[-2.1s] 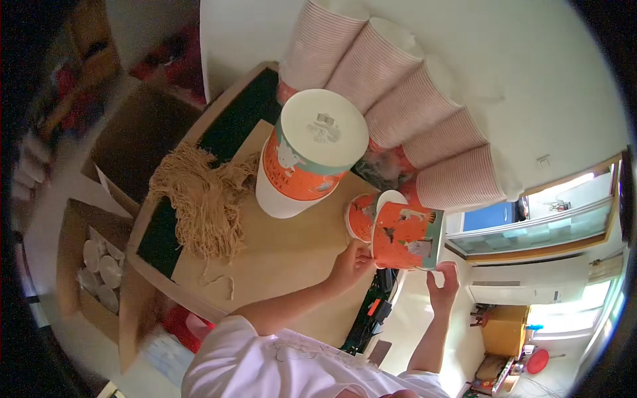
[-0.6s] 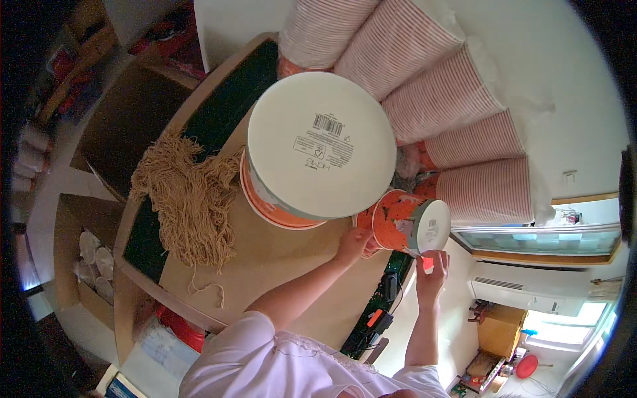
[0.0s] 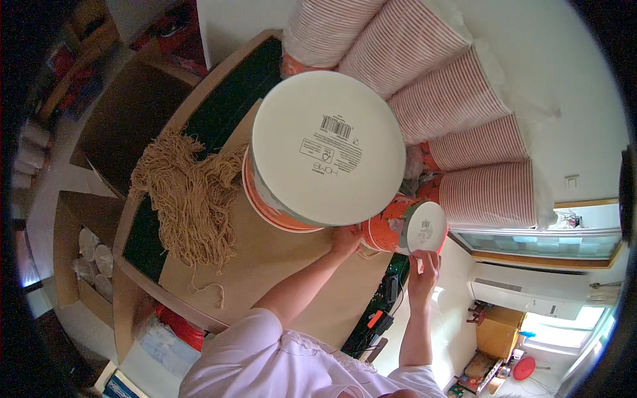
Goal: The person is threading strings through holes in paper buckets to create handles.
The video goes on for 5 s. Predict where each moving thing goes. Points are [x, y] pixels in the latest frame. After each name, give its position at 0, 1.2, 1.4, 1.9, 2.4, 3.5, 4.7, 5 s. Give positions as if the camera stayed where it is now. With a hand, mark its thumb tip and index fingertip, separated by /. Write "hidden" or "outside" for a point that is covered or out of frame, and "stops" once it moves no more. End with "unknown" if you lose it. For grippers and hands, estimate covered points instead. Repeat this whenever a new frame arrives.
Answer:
orange printed paper bucket: [408, 227] [406, 226] [406, 226] [403, 225] [404, 225] [412, 240] stops
left hand: [363, 227]/[360, 240] [363, 232]/[356, 237] [371, 240]/[361, 245] [355, 245]/[353, 248] [361, 254]/[369, 243] [324, 257]/[332, 246] [336, 261]/[341, 251] [380, 284]/[387, 281]
right hand: [416, 259]/[418, 256] [414, 256]/[414, 254] [413, 256]/[415, 253] [413, 255]/[415, 251] [413, 255]/[414, 251] [355, 265]/[359, 253] [380, 257]/[390, 248] [383, 257]/[385, 255]

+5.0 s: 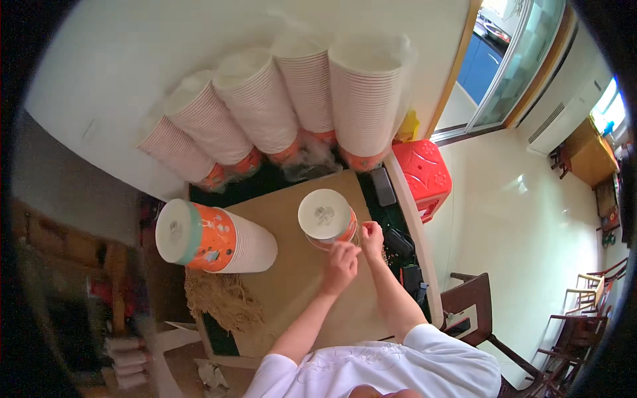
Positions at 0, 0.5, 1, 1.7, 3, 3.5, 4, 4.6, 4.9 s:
orange printed paper bucket: [195, 235] [195, 235] [195, 235] [195, 235] [187, 249] [312, 302] [310, 306] [307, 313] [307, 310]
tan twine string: [276, 335] [276, 335] [276, 335] [276, 335] [276, 335] hidden hidden [138, 349] [247, 337]
left hand: [353, 254]/[355, 247] [337, 223]/[337, 206] [335, 222]/[334, 205] [210, 269]/[207, 265] [171, 267]/[172, 265] [261, 337]/[260, 337] [251, 333]/[249, 333] [120, 332]/[123, 328] [258, 346]/[258, 344]
right hand: [365, 226]/[366, 224] [363, 216]/[365, 216] [358, 219]/[360, 217] [285, 228]/[282, 225] [206, 235]/[200, 234] [344, 317]/[339, 316] [345, 319]/[337, 318] [322, 334]/[315, 335] [279, 334]/[271, 334]

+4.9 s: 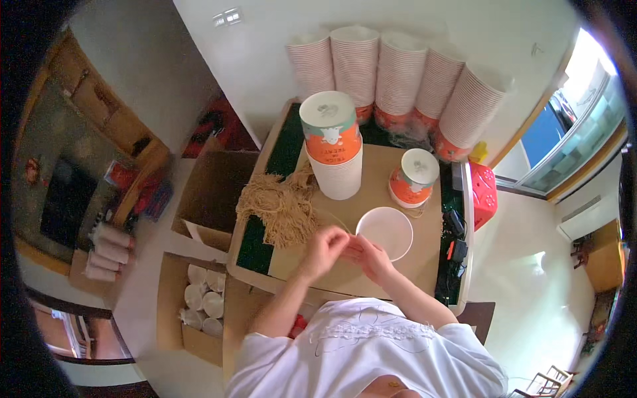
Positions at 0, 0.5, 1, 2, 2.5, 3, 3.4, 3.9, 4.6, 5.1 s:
tan twine string: [340, 224] [393, 236] [387, 243] [375, 258] [374, 265] stops
left hand: [344, 237]/[345, 236] [329, 279]/[327, 278] [302, 239]/[298, 240] [374, 258]/[378, 258] [367, 253]/[369, 252] [365, 252]/[365, 244] [370, 254]/[370, 252] [370, 250]/[365, 256] [370, 254]/[367, 260] [370, 257]/[369, 259]
right hand: [362, 238]/[349, 239] [399, 235]/[397, 250] [403, 276]/[397, 290] [378, 274]/[376, 262] [377, 257]/[376, 256] [381, 252]/[379, 254] [377, 257]/[377, 255] stops

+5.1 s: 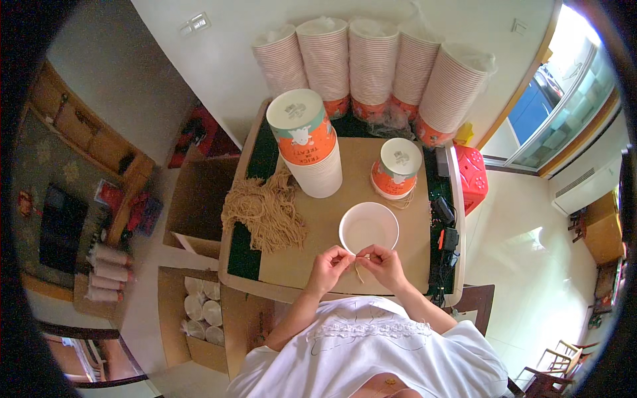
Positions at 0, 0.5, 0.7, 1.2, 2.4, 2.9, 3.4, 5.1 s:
orange printed paper bucket: [368, 229] [368, 229] [368, 229] [368, 229] [368, 229] [368, 229] [368, 229] [373, 251]
tan twine string: [357, 266] [357, 266] [357, 266] [357, 267] [359, 266] [360, 269] [360, 267] [347, 249]
left hand: [352, 257]/[352, 259] [353, 259]/[352, 259] [352, 260]/[351, 259] [345, 251]/[352, 265] [354, 256]/[358, 265] [359, 266]/[358, 267] [355, 266]/[357, 262] [339, 252]/[342, 241]
right hand: [361, 260]/[361, 257] [360, 260]/[360, 258] [360, 259]/[360, 258] [364, 262]/[364, 259] [371, 266]/[366, 261] [369, 265]/[367, 262] [365, 261]/[366, 261] [351, 249]/[351, 248]

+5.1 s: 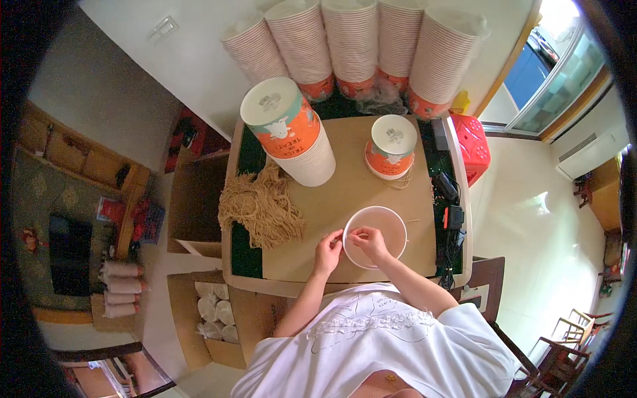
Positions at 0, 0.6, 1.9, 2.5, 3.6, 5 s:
orange printed paper bucket: [375, 237] [375, 237] [387, 234] [395, 237] [394, 245] [393, 254]
tan twine string: [347, 237] [347, 236] [358, 233] [369, 230] [374, 216] [379, 221]
left hand: [340, 241]/[342, 230] [340, 241]/[342, 231] [354, 235]/[353, 233] [364, 230]/[362, 229] [372, 213]/[372, 214] [379, 222]/[377, 223]
right hand: [352, 237]/[352, 235] [352, 237]/[352, 236] [361, 233]/[362, 233] [374, 234]/[373, 232] [374, 218]/[375, 217] [378, 216]/[382, 220]

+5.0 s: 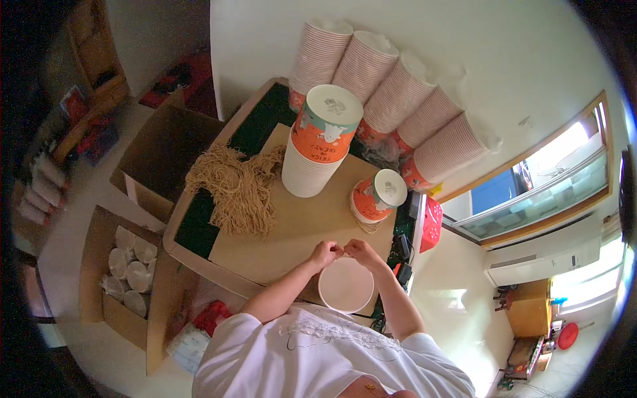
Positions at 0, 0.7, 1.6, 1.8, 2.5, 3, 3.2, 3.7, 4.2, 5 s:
left hand: [344, 253]/[339, 253] [334, 255]/[337, 255] [332, 250]/[335, 253] [334, 250]/[335, 251] [333, 251]/[333, 251] [329, 255]/[329, 256] stops
right hand: [345, 247]/[347, 252] [344, 250]/[343, 250] [344, 255]/[342, 251] [340, 254]/[339, 249] [341, 253]/[342, 252] [339, 259]/[337, 259] stops

